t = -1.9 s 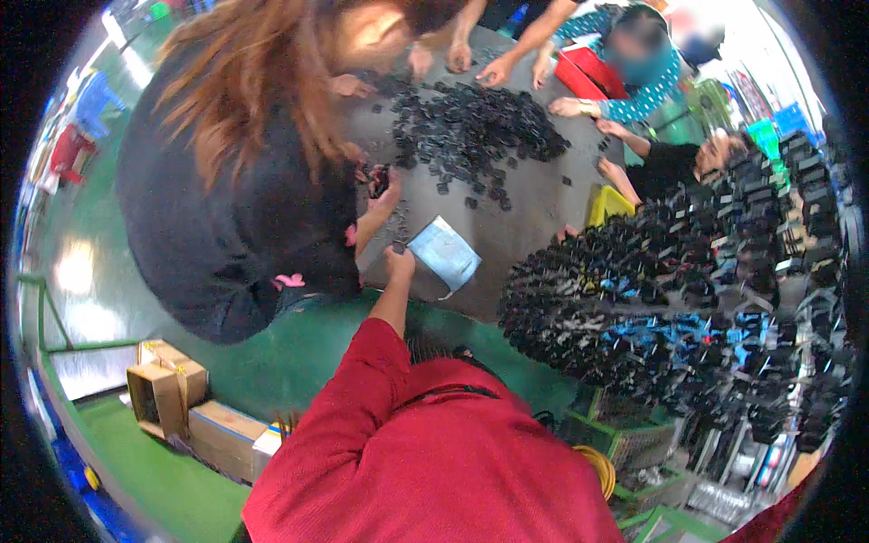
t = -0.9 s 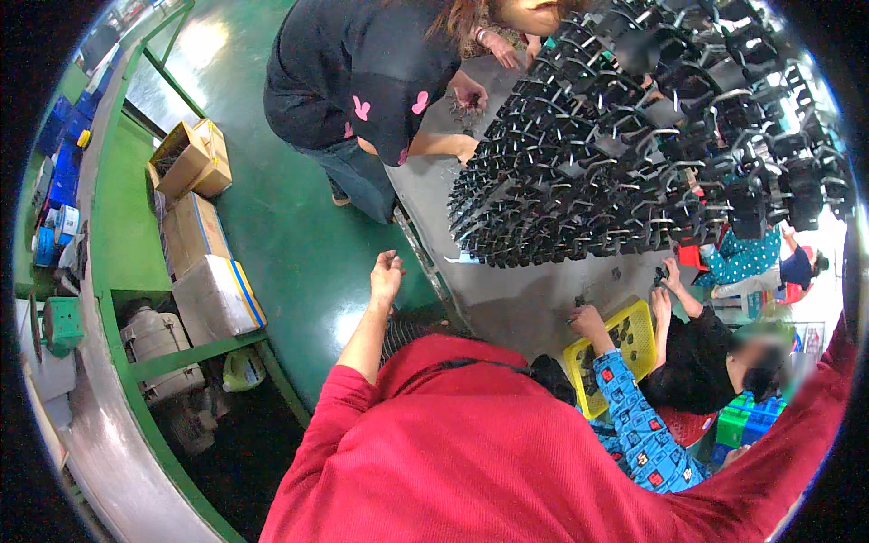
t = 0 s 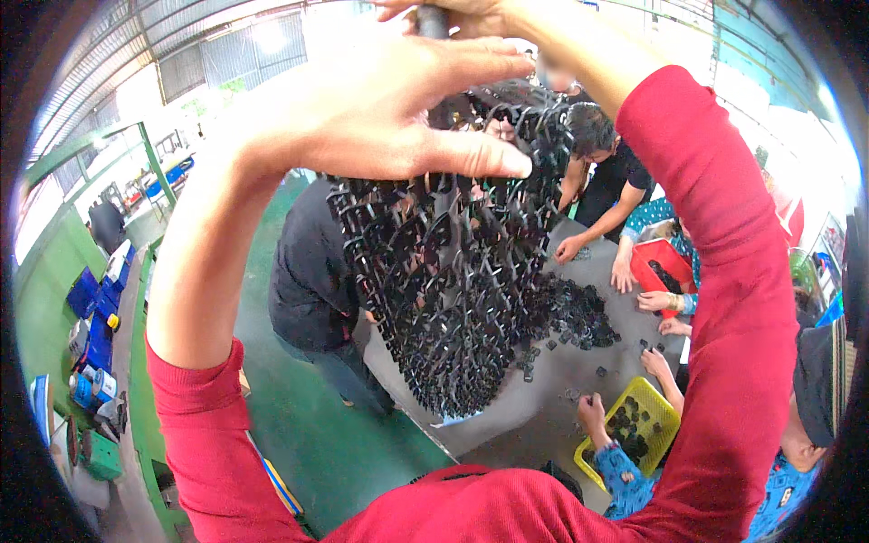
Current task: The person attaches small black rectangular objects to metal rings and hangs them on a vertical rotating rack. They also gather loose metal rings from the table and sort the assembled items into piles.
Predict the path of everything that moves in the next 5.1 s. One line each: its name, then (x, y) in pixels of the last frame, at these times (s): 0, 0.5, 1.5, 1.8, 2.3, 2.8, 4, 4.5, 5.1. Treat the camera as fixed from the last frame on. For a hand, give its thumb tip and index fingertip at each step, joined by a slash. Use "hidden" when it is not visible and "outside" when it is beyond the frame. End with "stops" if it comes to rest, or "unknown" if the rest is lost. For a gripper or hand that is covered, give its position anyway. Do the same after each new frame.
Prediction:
metal pole rack with spoked discs: (448, 244) (452, 231) (488, 243) (538, 242) (518, 233) (520, 235) (533, 258) (565, 228) (549, 230)
string of black buckles: hidden hidden hidden hidden hidden (565, 202) (611, 228) hidden hidden
string of black buckles: hidden hidden hidden hidden hidden hidden hidden (589, 204) (608, 213)
left hand: (488, 167)/(517, 59) (485, 196)/(522, 76) (563, 175)/(583, 96) (595, 160)/(614, 99) (548, 150)/(562, 89) (562, 158)/(573, 102) (558, 142)/(566, 85) (618, 140)/(605, 77) (604, 128)/(598, 90)
right hand: outside/(374, 14) (356, 13)/(365, 35) (416, 7)/(404, 19) outside (576, 165)/(581, 137) (579, 147)/(577, 135) (618, 201)/(620, 192) (596, 138)/(601, 118) (616, 156)/(604, 147)

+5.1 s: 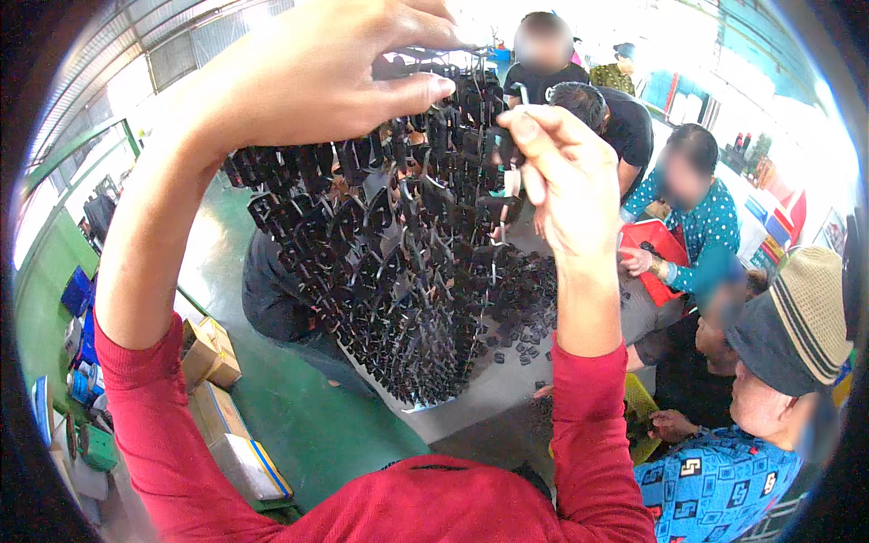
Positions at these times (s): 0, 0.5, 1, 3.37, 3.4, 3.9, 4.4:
metal pole rack with spoked discs: (391, 231) (366, 233) (355, 244) hidden hidden hidden (460, 254)
left hand: (451, 93)/(465, 46) (411, 119)/(446, 54) (374, 103)/(420, 82) unknown
right hand: (511, 126)/(501, 116) (550, 171)/(560, 162) (437, 132)/(436, 114) (552, 88)/(544, 80) (556, 91)/(547, 84) (556, 98)/(550, 97) (577, 113)/(563, 111)

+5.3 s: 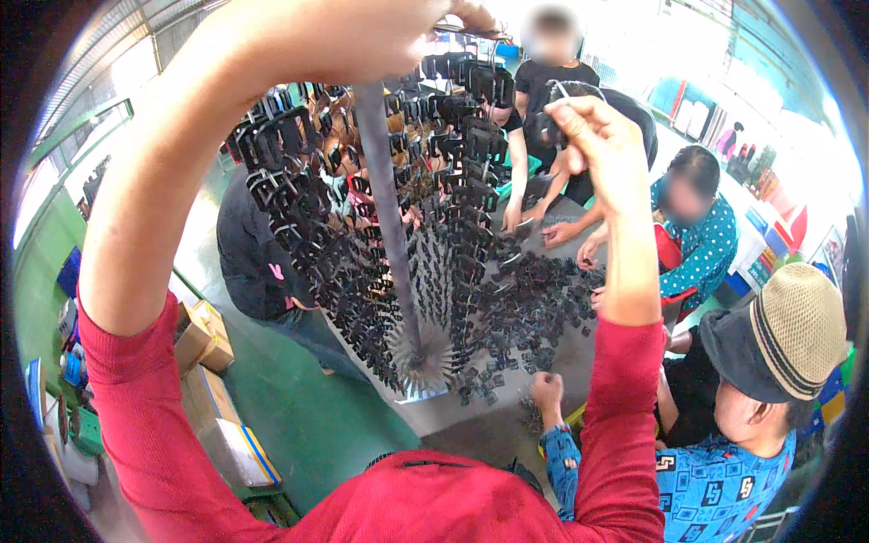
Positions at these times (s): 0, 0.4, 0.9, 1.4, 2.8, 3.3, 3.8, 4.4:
metal pole rack with spoked discs: (388, 224) (395, 212) (390, 207) (401, 195) hidden hidden (482, 244) (423, 221)
string of black buckles: hidden (481, 182) (527, 199) hidden hidden hidden hidden hidden
left hand: (439, 35)/(507, 29) (442, 29)/(479, 32) outside/(510, 8) (443, 17)/(478, 27) unknown
right hand: (555, 115)/(552, 110) (521, 87)/(528, 66) (569, 87)/(556, 73) (512, 64)/(514, 48) (604, 114)/(607, 105) unknown

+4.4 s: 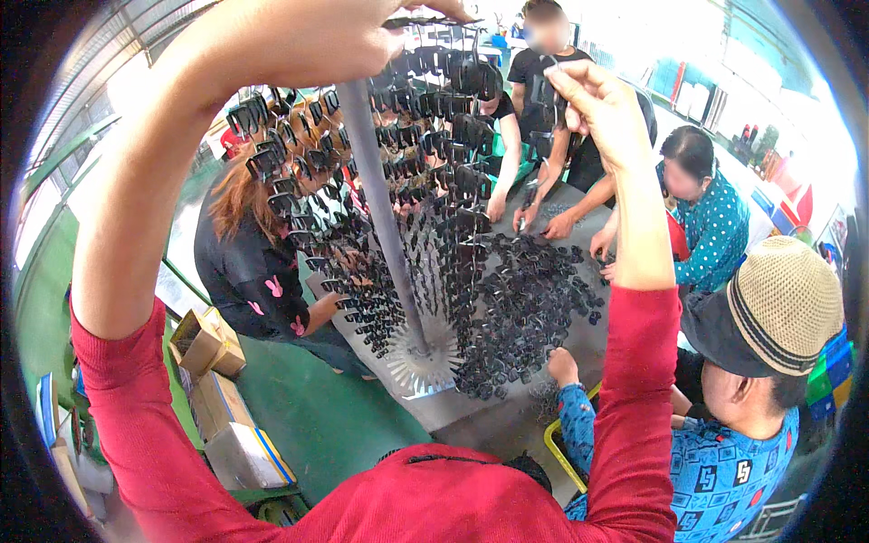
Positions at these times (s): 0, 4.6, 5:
metal pole rack with spoked discs: (383, 217) (406, 228) (413, 268)
left hand: (394, 31)/(466, 10) (358, 96)/(391, 69) (427, 133)/(485, 98)
right hand: (553, 87)/(548, 79) (527, 197)/(527, 188) (497, 158)/(513, 132)

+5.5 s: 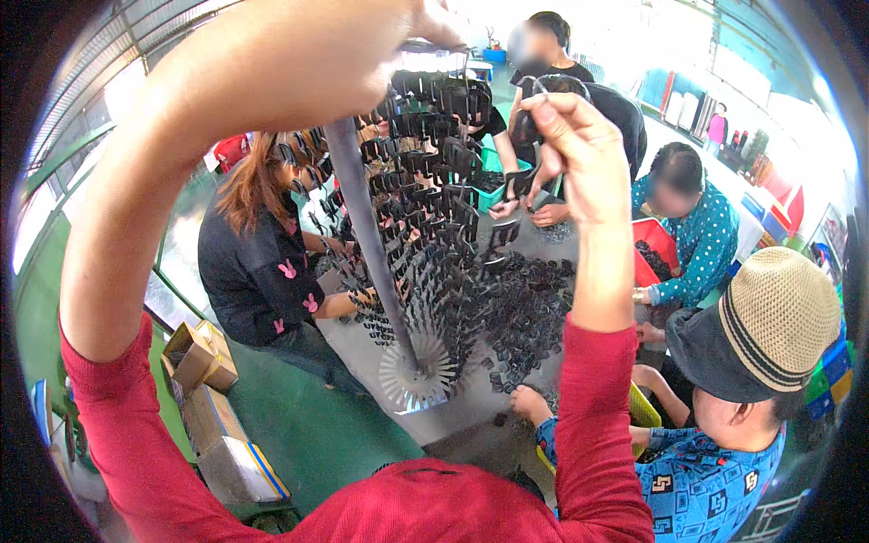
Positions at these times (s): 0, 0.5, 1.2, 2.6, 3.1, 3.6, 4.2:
metal pole rack with spoked discs: (369, 242) (373, 253) (367, 288) (395, 311) (389, 325) (388, 285) (383, 293)
string of black buckles: hidden (458, 217) (549, 195) hidden hidden hidden hidden
left hand: (391, 60)/(462, 44) (401, 76)/(442, 72) (397, 106)/(436, 62) (432, 62)/(482, 40) (453, 114)/(455, 101) (442, 39)/(492, 23) (404, 38)/(458, 14)
right hand: (530, 111)/(521, 104) (466, 106)/(476, 79) (547, 115)/(556, 97) (561, 100)/(555, 98) (497, 114)/(491, 105) (551, 108)/(559, 85) (582, 101)/(565, 94)

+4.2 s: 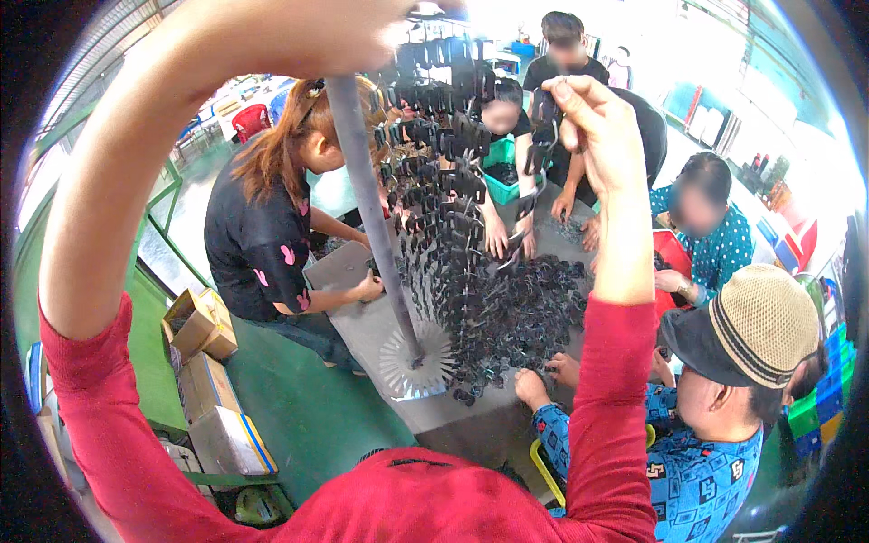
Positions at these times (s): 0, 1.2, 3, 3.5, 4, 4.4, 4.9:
metal pole rack with spoked discs: (372, 217) (379, 227) hidden hidden (430, 225) (436, 181) (428, 189)
string of black buckles: hidden hidden hidden hidden hidden (497, 177) (535, 169)
left hand: (402, 31)/(446, 14) (398, 36)/(402, 51) unknown
right hand: (556, 87)/(545, 82) (497, 63)/(500, 44) (476, 264)/(485, 261) (522, 373)/(522, 383) (548, 107)/(541, 100) (510, 85)/(514, 73) (552, 89)/(556, 83)

